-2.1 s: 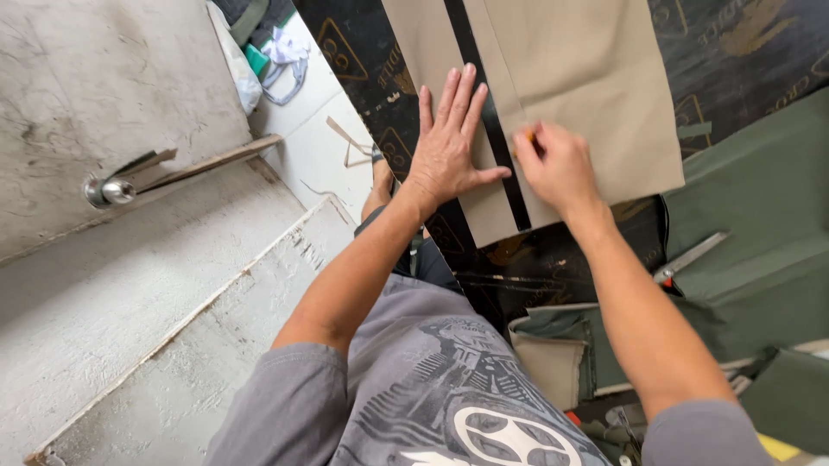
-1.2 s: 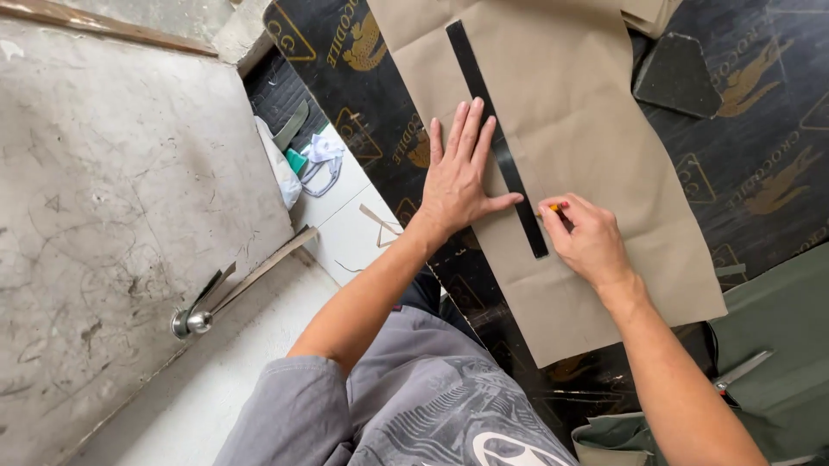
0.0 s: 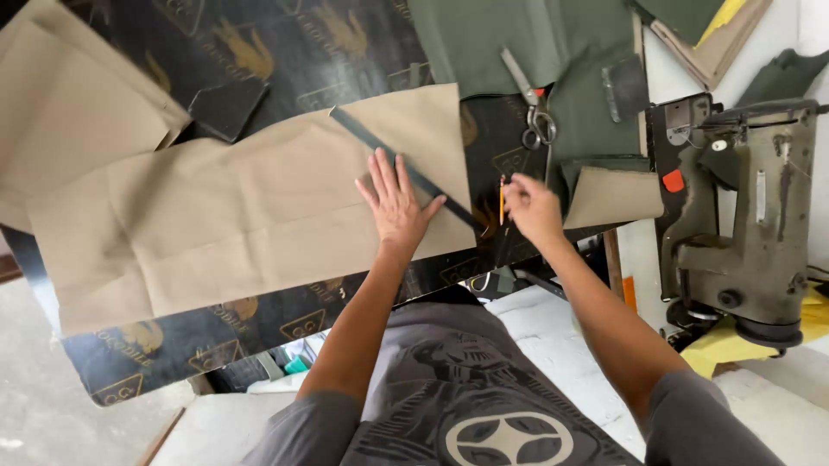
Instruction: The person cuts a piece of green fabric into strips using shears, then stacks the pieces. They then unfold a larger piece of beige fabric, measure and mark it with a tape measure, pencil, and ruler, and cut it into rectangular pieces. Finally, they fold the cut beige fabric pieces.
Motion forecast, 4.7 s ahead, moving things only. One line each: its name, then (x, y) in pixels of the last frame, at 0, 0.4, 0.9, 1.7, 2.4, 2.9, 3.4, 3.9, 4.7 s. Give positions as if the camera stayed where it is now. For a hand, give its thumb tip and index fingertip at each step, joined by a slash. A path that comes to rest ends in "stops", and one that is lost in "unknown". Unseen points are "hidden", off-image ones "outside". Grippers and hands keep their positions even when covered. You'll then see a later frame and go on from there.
black metal ruler: (407, 170) (430, 119) stops
yellow pencil: (501, 201) (536, 185) stops
metal tailor's shears: (531, 104) (540, 95) (543, 129) (238, 340) (215, 324) (214, 315) (292, 327) (537, 184) (518, 167)
large beige fabric panel: (259, 207) (295, 199) (324, 196) (293, 210) stops
left hand: (441, 196)/(394, 155) (424, 187)/(399, 157) (359, 251)/(318, 235) (216, 281)/(203, 250) (215, 282)/(204, 250) (218, 281)/(204, 249) (214, 281)/(195, 250) (431, 223)/(410, 216) (475, 215)/(413, 212)
right hand: (505, 189)/(506, 180) (537, 128)/(539, 113) (544, 141)/(549, 144) (246, 375)/(266, 379) (225, 348)/(253, 362) (222, 341)/(250, 356) (319, 362)/(354, 358) (555, 219)/(588, 201) (551, 183)/(563, 158)

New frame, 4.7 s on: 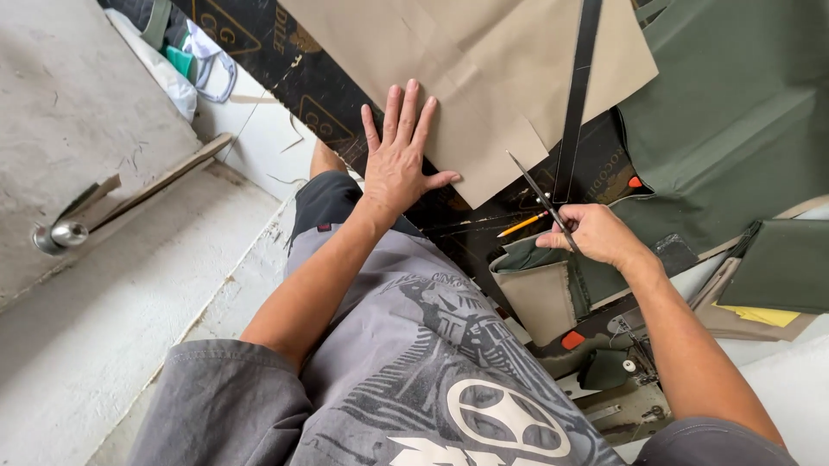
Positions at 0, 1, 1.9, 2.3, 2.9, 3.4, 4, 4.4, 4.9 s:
metal tailor's shears: (544, 201) (530, 183) (499, 143) (477, 119) (449, 97) (429, 71) (391, 38) (391, 40) (353, 5)
left hand: (462, 179)/(433, 99) (460, 180)/(433, 98) (453, 183)/(431, 98) (452, 184)/(430, 98) (377, 47)/outside (375, 47)/outside (372, 47)/outside outside outside
right hand: (535, 244)/(567, 243) (519, 224)/(561, 222) (490, 193)/(524, 194) (470, 172)/(506, 173) (441, 152)/(491, 148) (421, 129)/(474, 120) (384, 96)/(438, 82) (394, 99)/(438, 102) (348, 66)/(397, 56)

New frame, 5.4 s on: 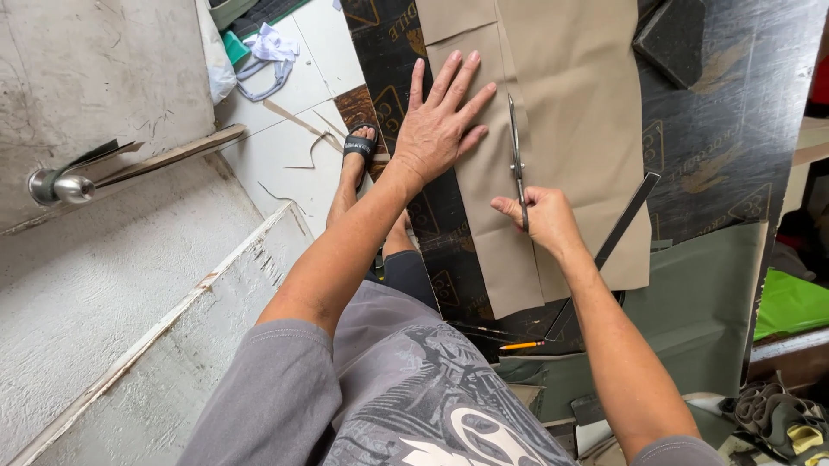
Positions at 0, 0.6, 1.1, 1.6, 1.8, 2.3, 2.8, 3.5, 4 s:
metal tailor's shears: (517, 167) (510, 124) (506, 104) (524, 127) (544, 209) (488, 357) (450, 347) (454, 325) (451, 304)
beige fabric strip: hidden hidden hidden (487, 196) (469, 198) (478, 184) (480, 208) stops
left hand: (488, 127)/(495, 83) (485, 128)/(491, 82) (484, 128)/(490, 82) (482, 134)/(489, 88) (469, 123)/(478, 78) (493, 273)/(529, 276) (495, 304)/(534, 289) (481, 314)/(522, 309) (481, 314)/(524, 310)
right hand: (491, 199)/(523, 217) (482, 164)/(520, 181) (478, 142)/(524, 158) (492, 161)/(539, 183) (519, 251)/(529, 261) (457, 378)/(471, 379) (426, 370)/(449, 368) (441, 351)/(461, 345) (440, 329)/(454, 334)

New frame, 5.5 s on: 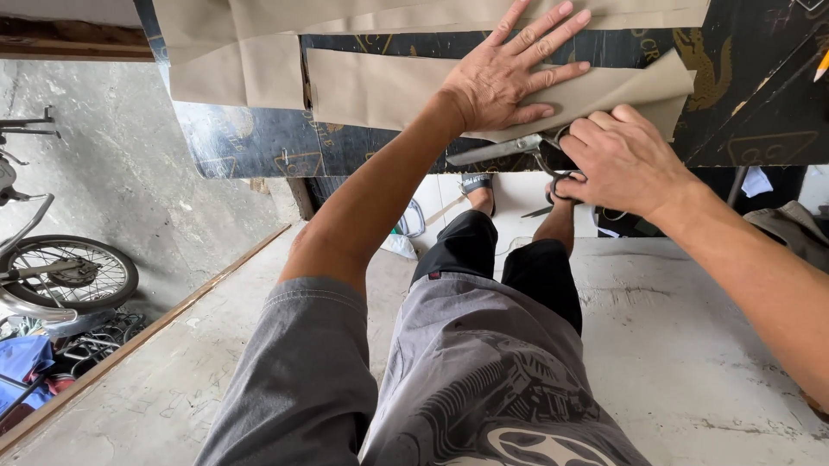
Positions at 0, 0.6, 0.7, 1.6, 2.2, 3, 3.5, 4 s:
metal tailor's shears: (528, 145) (517, 143) (522, 144) (472, 139) (425, 145) (799, 99) outside outside
beige fabric strip: (492, 97) (517, 102) (515, 99) (517, 91) (518, 78) (521, 76) (520, 81) (618, 46)
left hand: (556, 115)/(595, 63) (578, 105)/(609, 43) (559, 104)/(590, 40) (468, 104)/(498, 60) (473, 102)/(503, 52) (370, 122)/(314, 112) (383, 122)/(333, 120) (629, 102)/(625, 80)
right hand: (560, 177)/(578, 155) (550, 157)/(563, 158) (554, 156)/(566, 155) (491, 160)/(506, 146) (439, 173)/(453, 148) (752, 179)/(771, 173) (712, 90)/(788, 37) (720, 62)/(728, 57)

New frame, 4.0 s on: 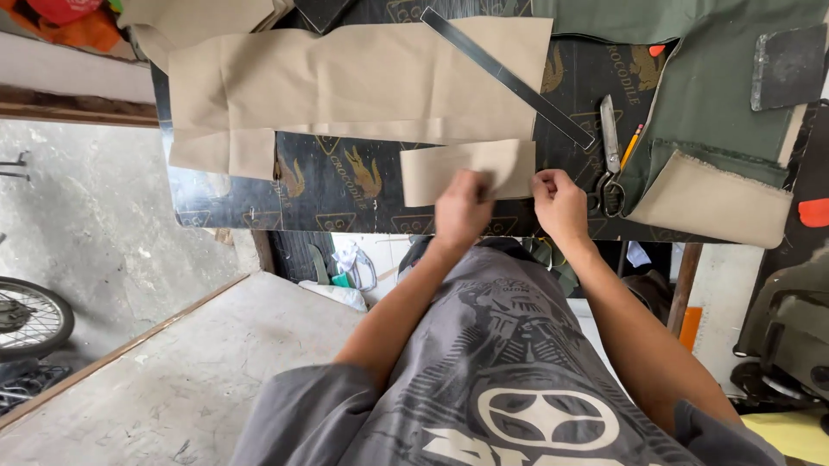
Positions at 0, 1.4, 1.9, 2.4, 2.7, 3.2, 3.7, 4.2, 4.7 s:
metal tailor's shears: (610, 159) (610, 159) (610, 159) (610, 159) (606, 151) (604, 154) (385, 224) (274, 196) (252, 170)
beige fabric strip: (466, 170) (224, 51) (200, 35) (180, 22) stops
left hand: (488, 198)/(482, 186) (153, 37)/(162, 31) (163, 68)/(140, 49) (265, 177)/(248, 151) (258, 181)/(247, 154) (265, 180)/(250, 150) (266, 175)/(252, 146) (260, 179)/(249, 150) (261, 180)/(252, 151)
right hand: (532, 181)/(539, 178) (275, 46)/(279, 41) (370, 148)/(367, 129) (583, 182)/(592, 172) (609, 186)/(618, 171) (585, 194)/(601, 185) (387, 253)/(389, 265) (261, 213)/(282, 234) (237, 186)/(262, 209)

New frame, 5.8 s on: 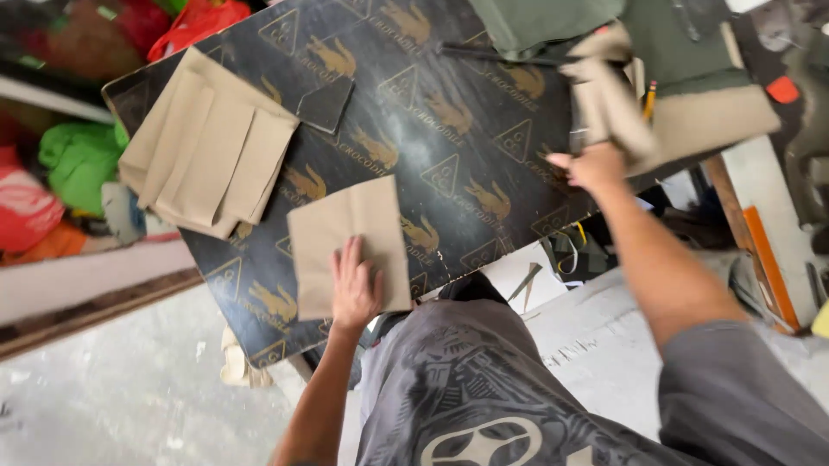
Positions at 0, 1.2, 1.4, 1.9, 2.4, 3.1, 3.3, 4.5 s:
metal tailor's shears: (579, 132) (617, 133) stops
large beige fabric panel: (614, 93) (632, 94) (632, 94) (632, 94) hidden hidden hidden hidden
beige fabric strip: (185, 140) (185, 140) (185, 140) (185, 140) (185, 140) (185, 140) (185, 140) (242, 148)
small beige fabric rectangle: (348, 247) (408, 211) (389, 217) (388, 210) (387, 205) (385, 209) (394, 202) (244, 212)
stack of folded beige fabric pieces: (207, 145) (207, 145) (207, 145) (207, 145) (207, 145) (207, 145) (207, 145) (106, 158)
left hand: (383, 269)/(372, 264) (397, 260)/(389, 226) (366, 257)/(351, 226) (375, 250)/(357, 225) (366, 256)/(356, 222) (346, 220)/(341, 185) (375, 267)/(359, 206) outside
right hand: (550, 157)/(570, 163) (445, 243)/(456, 242) (428, 238)/(436, 238) (429, 233)/(436, 234) (384, 275)/(377, 259) (382, 248)/(379, 239) (388, 232)/(389, 227) (214, 108)/(218, 106)

